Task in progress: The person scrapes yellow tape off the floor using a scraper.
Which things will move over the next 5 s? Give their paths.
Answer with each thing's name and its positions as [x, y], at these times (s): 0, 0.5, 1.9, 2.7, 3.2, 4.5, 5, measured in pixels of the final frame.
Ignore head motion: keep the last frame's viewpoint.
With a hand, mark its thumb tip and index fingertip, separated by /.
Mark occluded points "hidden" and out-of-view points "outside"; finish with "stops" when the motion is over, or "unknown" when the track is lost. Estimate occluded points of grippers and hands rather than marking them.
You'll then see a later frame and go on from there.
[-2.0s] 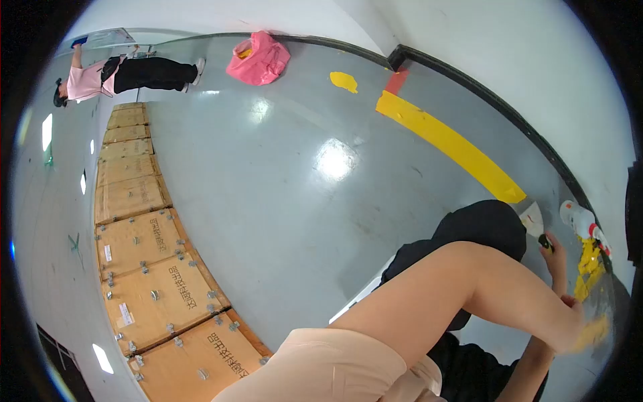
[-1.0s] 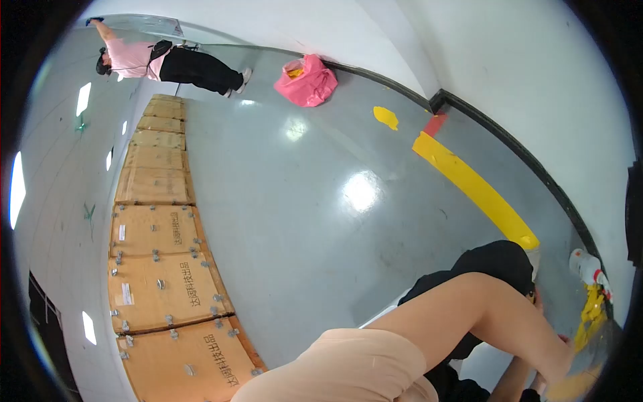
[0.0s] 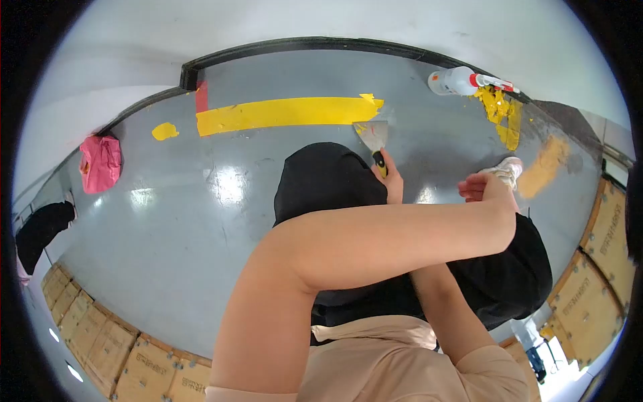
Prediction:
metal scraper with black and yellow handle: [376, 148] [372, 140] [370, 118] [404, 125] [399, 119] [409, 125] [401, 118]
left hand: [467, 231]/[467, 209] [467, 219]/[468, 198] [463, 212]/[458, 195] unknown
right hand: [377, 167]/[385, 151] [372, 159]/[382, 140] [390, 130]/[377, 114] [422, 137]/[412, 121] [420, 133]/[410, 115] [424, 139]/[425, 127] [418, 129]/[420, 118]

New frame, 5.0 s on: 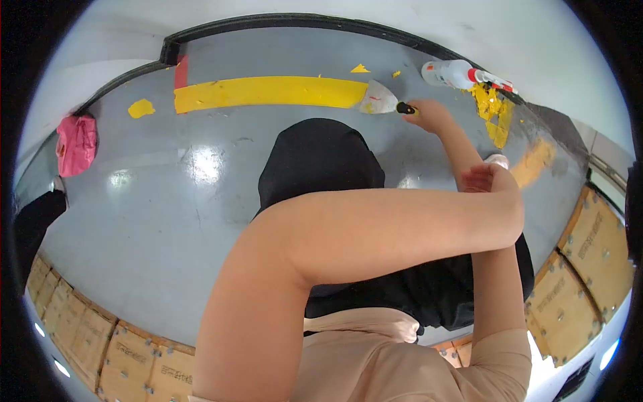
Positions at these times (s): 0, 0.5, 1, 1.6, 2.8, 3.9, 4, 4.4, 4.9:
metal scraper with black and yellow handle: [391, 105] [393, 102] [391, 101] [391, 104] [361, 99] [361, 97] [389, 100] [374, 61] [435, 113]
triangular yellow tape scrap: [360, 69] [360, 69] [360, 69] [360, 69] [360, 69] [360, 69] [360, 69] [357, 65] [406, 111]
left hand: [470, 207]/[466, 190] [461, 210]/[461, 192] [455, 214]/[449, 196] [462, 220]/[460, 201] [458, 216]/[455, 193] [472, 213]/[471, 193] [471, 212]/[474, 192] [456, 197]/[453, 173] [467, 207]/[464, 189]
right hand: [407, 117]/[410, 107] [410, 116]/[411, 106] [408, 117]/[411, 105] [405, 119]/[409, 109] [358, 116]/[372, 102] [374, 109]/[369, 93] [401, 112]/[397, 96] [381, 77]/[384, 64] [442, 126]/[441, 111]

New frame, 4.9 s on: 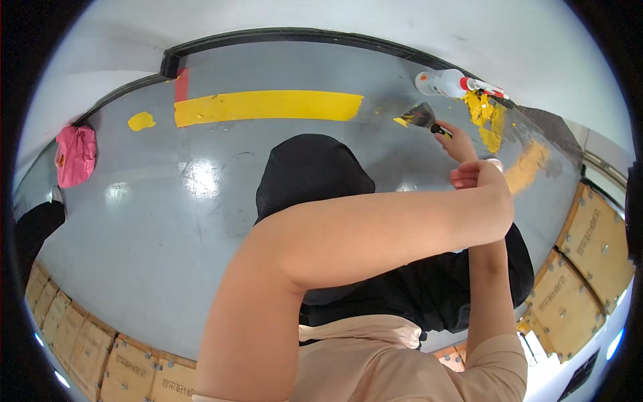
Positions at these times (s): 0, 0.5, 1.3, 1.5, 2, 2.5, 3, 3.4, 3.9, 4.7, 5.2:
metal scraper with black and yellow handle: [429, 123] [406, 123] [425, 135] [461, 116] [453, 129] [450, 127] [454, 108] [409, 121] [468, 116] [467, 110] [434, 146]
triangular yellow tape scrap: [402, 122] [389, 130] [415, 141] [448, 113] [455, 109] [455, 109] [437, 111] [448, 124] stops
left hand: [464, 211]/[460, 194] [446, 222]/[445, 205] [441, 236]/[443, 212] [440, 237]/[444, 212] [434, 236]/[438, 219] [441, 236]/[444, 212] [449, 223]/[449, 202] [452, 218]/[445, 205] [445, 232]/[444, 209] [451, 228]/[450, 205] unknown
right hand: [436, 135]/[435, 120] [424, 135]/[415, 120] [445, 142]/[430, 129] [480, 126]/[467, 112] [472, 128]/[463, 122] [467, 125]/[465, 124] [466, 124]/[468, 116] [420, 138]/[422, 124] [478, 132]/[478, 119] [484, 118]/[478, 112] [429, 175]/[434, 159]

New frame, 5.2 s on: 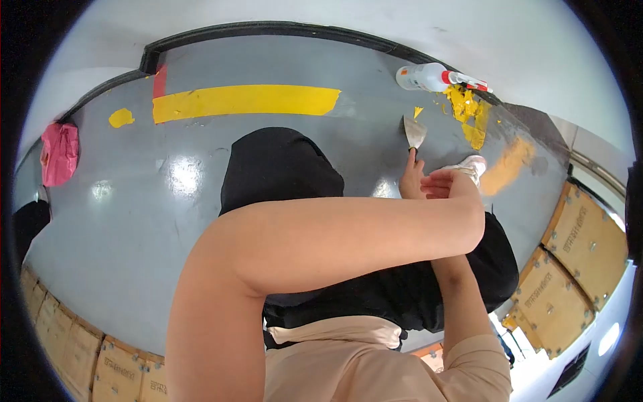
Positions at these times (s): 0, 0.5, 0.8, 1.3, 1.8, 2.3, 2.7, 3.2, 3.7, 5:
metal scraper with black and yellow handle: [414, 142] [436, 125] [392, 133] [364, 122] [342, 113] [367, 105] [368, 108] [364, 107] [365, 106] [363, 112]
triangular yellow tape scrap: [417, 112] [438, 98] stops
right hand: [408, 171]/[414, 154] [437, 148]/[441, 128] [402, 158]/[403, 142] [384, 127]/[375, 123] [365, 113]/[356, 108] [384, 104]/[376, 101] [386, 108]/[378, 105] [382, 105]/[376, 103] [382, 105]/[377, 102] [377, 116]/[375, 115]

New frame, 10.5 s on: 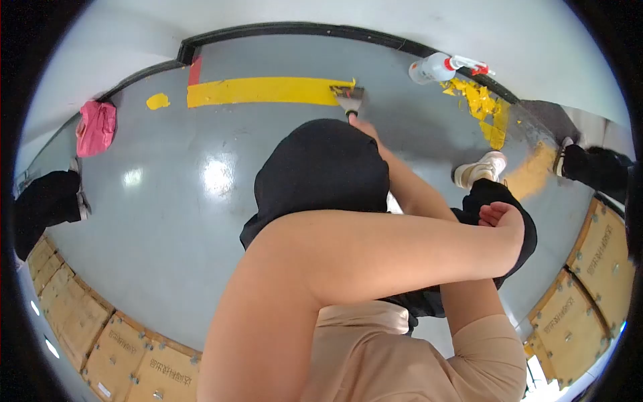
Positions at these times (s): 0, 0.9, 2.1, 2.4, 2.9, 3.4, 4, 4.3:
metal scraper with black and yellow handle: [351, 106] [358, 108] [344, 114] [362, 90] [384, 96] [383, 99] [374, 103] [389, 105]
right hand: [354, 115]/[346, 127] [356, 116]/[349, 128] [342, 126]/[341, 132] [364, 98]/[360, 109] [396, 100]/[395, 97] [393, 103]/[392, 101] [388, 109]/[390, 108] [399, 111]/[400, 111]

